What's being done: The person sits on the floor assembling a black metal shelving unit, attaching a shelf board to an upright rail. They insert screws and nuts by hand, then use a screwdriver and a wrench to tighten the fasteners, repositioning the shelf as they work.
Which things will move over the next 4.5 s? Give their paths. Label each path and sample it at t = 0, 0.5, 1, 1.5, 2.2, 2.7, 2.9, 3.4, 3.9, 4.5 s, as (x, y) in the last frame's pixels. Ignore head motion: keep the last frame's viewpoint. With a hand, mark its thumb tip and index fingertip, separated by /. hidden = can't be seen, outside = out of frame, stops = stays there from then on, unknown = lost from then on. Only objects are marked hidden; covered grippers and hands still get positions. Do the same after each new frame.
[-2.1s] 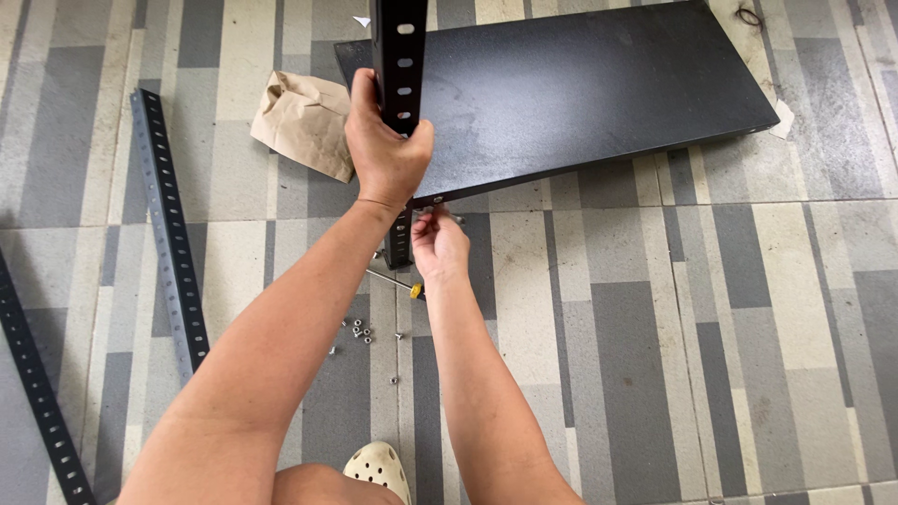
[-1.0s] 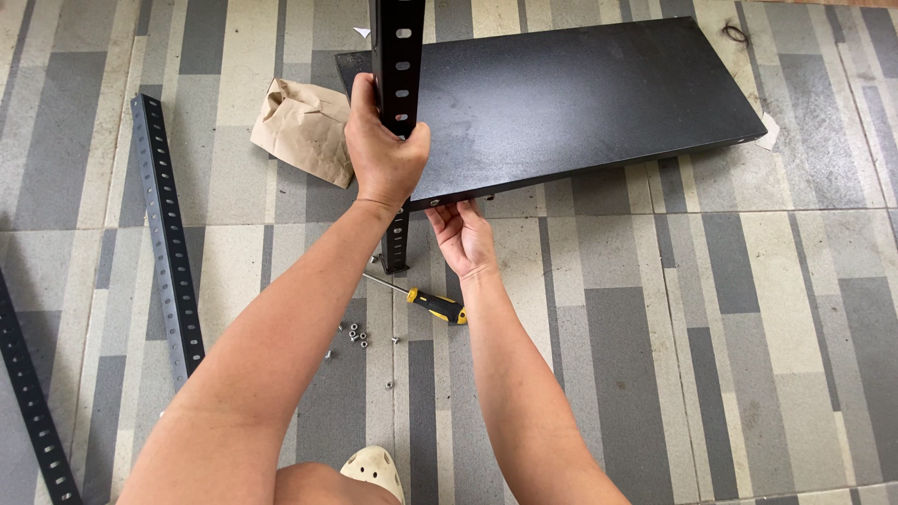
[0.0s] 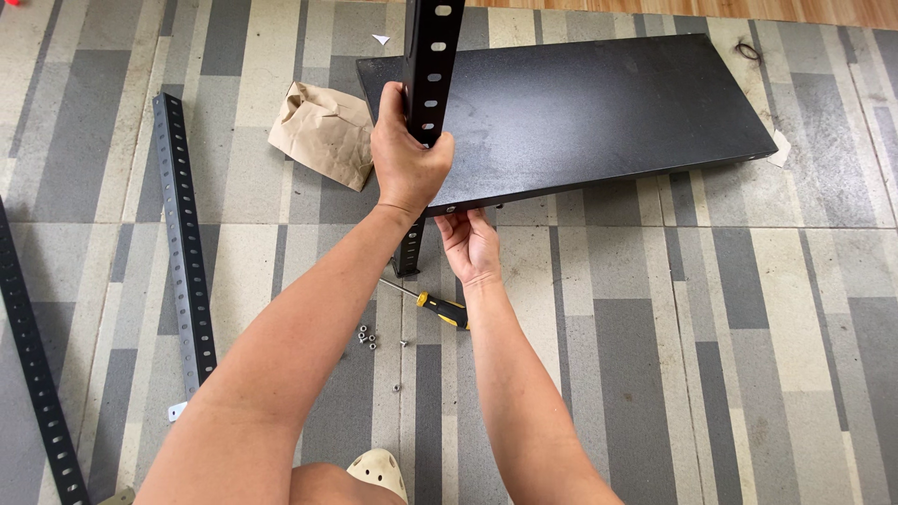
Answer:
right hand: (472, 204)/(465, 194) (479, 202)/(471, 196) (476, 196)/(462, 192) (470, 199)/(461, 195) (463, 204)/(456, 198) (473, 207)/(460, 203) (469, 207)/(459, 205) (462, 209)/(456, 210) (394, 238)/(467, 208) (406, 236)/(420, 226)

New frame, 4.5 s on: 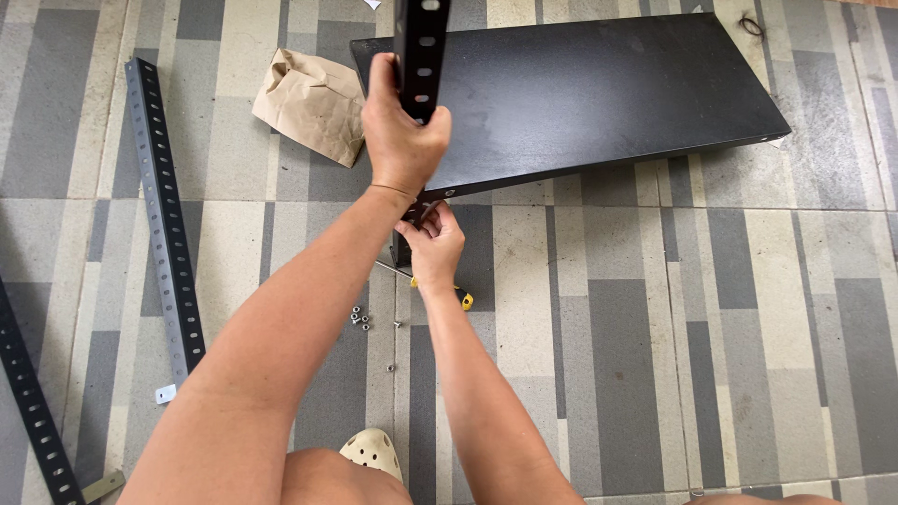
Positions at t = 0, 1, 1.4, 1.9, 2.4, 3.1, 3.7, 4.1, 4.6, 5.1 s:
black slotted metal rail: (418, 87) (420, 81) (424, 80) (425, 82) (438, 87) (411, 78) (420, 63) (431, 64) (418, 105) (406, 114)
black shelf board: (575, 98) (586, 102) (589, 101) (587, 97) (586, 95) (583, 110) (600, 87) (633, 96) (653, 114) (636, 118)
small silver wrench: hidden hidden hidden hidden hidden (547, 287) (519, 257) (495, 271) (485, 244) (481, 249)
left hand: (434, 104)/(410, 79) (430, 103)/(409, 78) (435, 105)/(414, 79) (433, 105)/(410, 80) (447, 104)/(426, 80) (425, 101)/(403, 77) (430, 85)/(411, 62) (430, 106)/(422, 90) (433, 131)/(414, 120) (421, 124)/(404, 110)
right hand: (402, 218)/(416, 208) (445, 204)/(448, 201) (459, 193)/(458, 191) (467, 187)/(463, 197) (380, 228)/(419, 208) (538, 277)/(531, 277) (537, 232)/(521, 229) (497, 251)/(491, 240) (484, 238)/(476, 234) (478, 238)/(471, 232)

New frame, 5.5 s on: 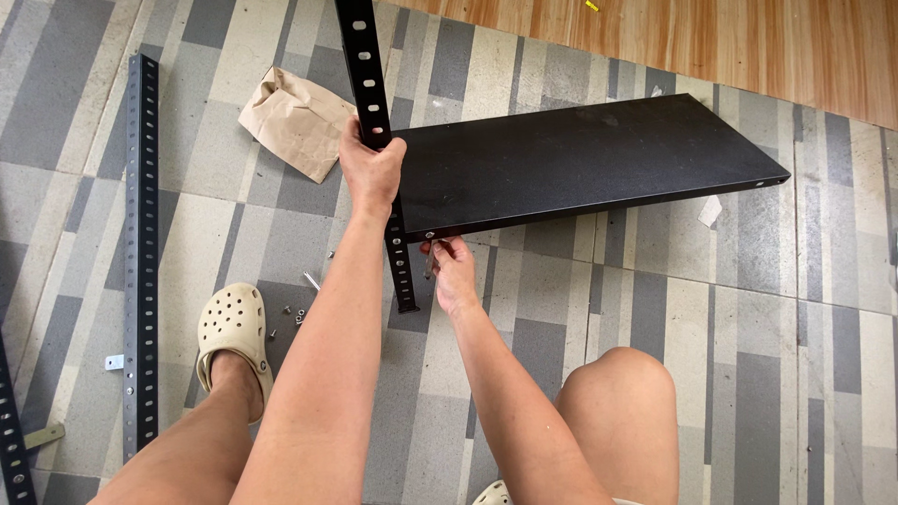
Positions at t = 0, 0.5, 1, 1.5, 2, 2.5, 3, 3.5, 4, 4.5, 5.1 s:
black slotted metal rail: (376, 132) (377, 133) (380, 133) (386, 135) (394, 147) stops
small silver wrench: (431, 260) (424, 256) (427, 257) (431, 258) (432, 277) (461, 245) (474, 242) (468, 245) (467, 252) (459, 247) hidden
left hand: (396, 140)/(382, 128) (396, 140)/(379, 129) (398, 141)/(380, 134) (414, 132)/(378, 123) (432, 288)/(425, 281) (470, 259)/(470, 254) (439, 243)/(446, 239) (443, 233)/(444, 230) (443, 234)/(440, 231) (442, 237)/(441, 233) (443, 232)/(448, 230)
right hand: (438, 244)/(432, 237) (428, 241)/(422, 235) (436, 228)/(432, 236) (439, 229)/(437, 240) (438, 228)/(432, 238) (460, 248)/(455, 242) (474, 248)/(467, 235) (486, 249)/(480, 245) (478, 249)/(469, 250) (472, 263)/(469, 244) (407, 276)/(449, 241)

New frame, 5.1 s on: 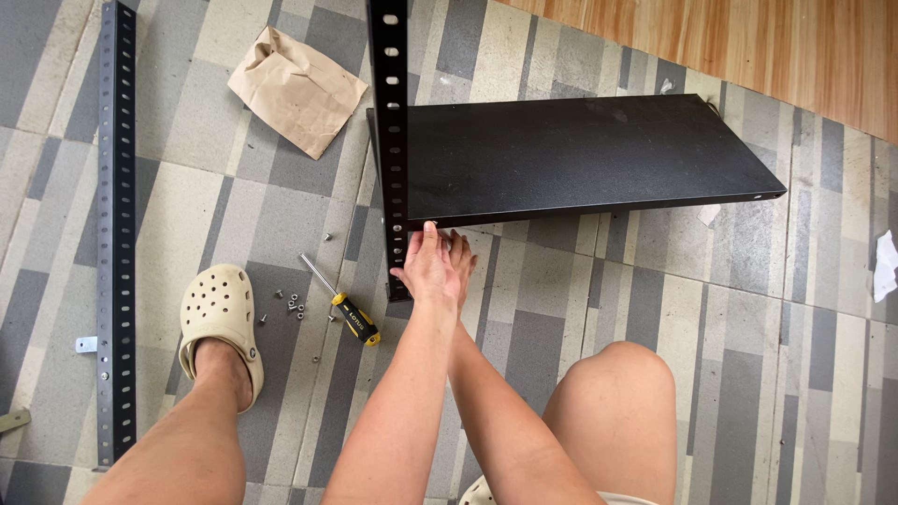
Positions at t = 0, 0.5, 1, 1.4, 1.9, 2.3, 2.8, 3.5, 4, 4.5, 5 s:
small silver wrench: hidden hidden hidden hidden hidden (459, 253) (460, 230) (451, 233) hidden hidden hidden
left hand: (429, 226)/(434, 223) (409, 243)/(427, 232) (382, 274)/(410, 243) (426, 238)/(428, 231) (421, 229)/(432, 226) (417, 227)/(429, 222) (415, 227)/(423, 218) (421, 225)/(427, 221) (427, 228)/(433, 221) (399, 249)/(424, 228) (424, 223)/(434, 219)
right hand: (387, 269)/(433, 233) (391, 258)/(425, 243) (411, 238)/(419, 253) (424, 247)/(421, 252) (422, 264)/(421, 253) (463, 246)/(453, 236) (469, 234)/(458, 223) (460, 243)/(451, 229) (390, 268)/(444, 231) (393, 265)/(421, 246) (438, 249)/(428, 237)

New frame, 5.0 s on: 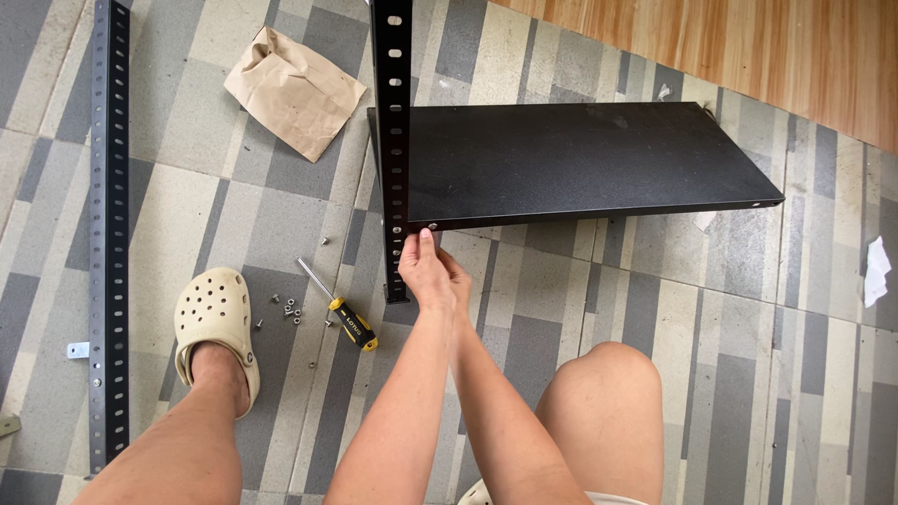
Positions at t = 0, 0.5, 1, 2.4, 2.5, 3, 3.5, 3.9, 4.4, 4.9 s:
black slotted metal rail: (394, 140) (394, 140) (394, 140) (394, 140) (394, 140) (394, 140) (394, 140) (374, 153) (377, 153) (388, 156)
yellow and black screwdriver: (338, 306) (338, 306) (338, 306) (338, 306) (338, 306) (342, 301) (398, 294) (438, 324) (441, 326) (455, 327)
small silver wrench: hidden (461, 237) (454, 254) hidden hidden (437, 296) (408, 333) stops
left hand: (423, 232)/(433, 228) (419, 235)/(423, 228) (417, 234)/(421, 226) (433, 239)/(437, 227) (437, 240)/(439, 228) (370, 313)/(335, 311) (411, 319)/(398, 308) (382, 197)/(338, 161) (387, 226)/(362, 188) (397, 232)/(375, 196)
right hand: (436, 258)/(426, 246) (474, 238)/(460, 231) (460, 248)/(453, 237) (431, 245)/(414, 250) (429, 251)/(414, 251) (438, 309)/(440, 303) (396, 313)/(395, 292) (438, 333)/(430, 317) (442, 334)/(437, 314) (443, 346)/(465, 312)

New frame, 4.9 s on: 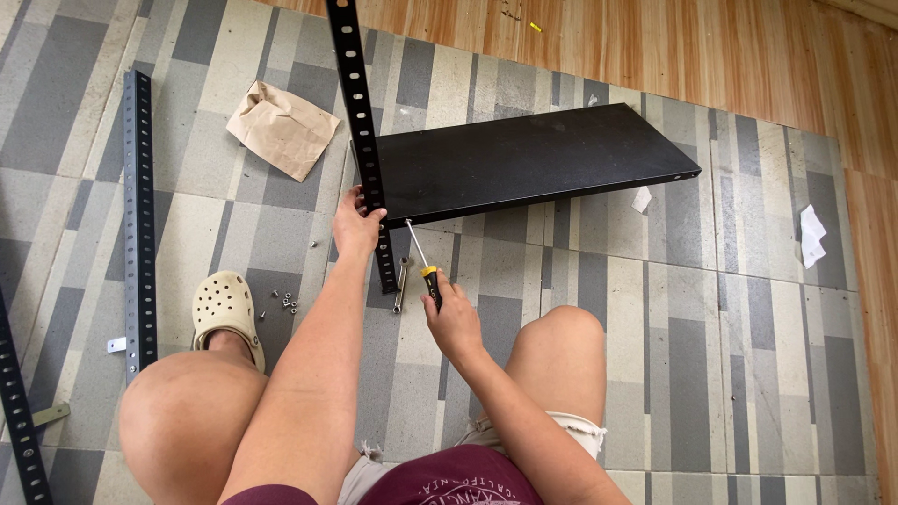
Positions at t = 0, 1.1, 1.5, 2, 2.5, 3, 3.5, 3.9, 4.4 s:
right hand: (424, 297)/(442, 272) (428, 293)/(433, 276) (452, 288)/(440, 272) (434, 299)/(438, 258) (437, 281)/(442, 262) (436, 292)/(442, 256) (441, 292)/(448, 258) (430, 289)/(436, 265) (427, 278)/(431, 269)

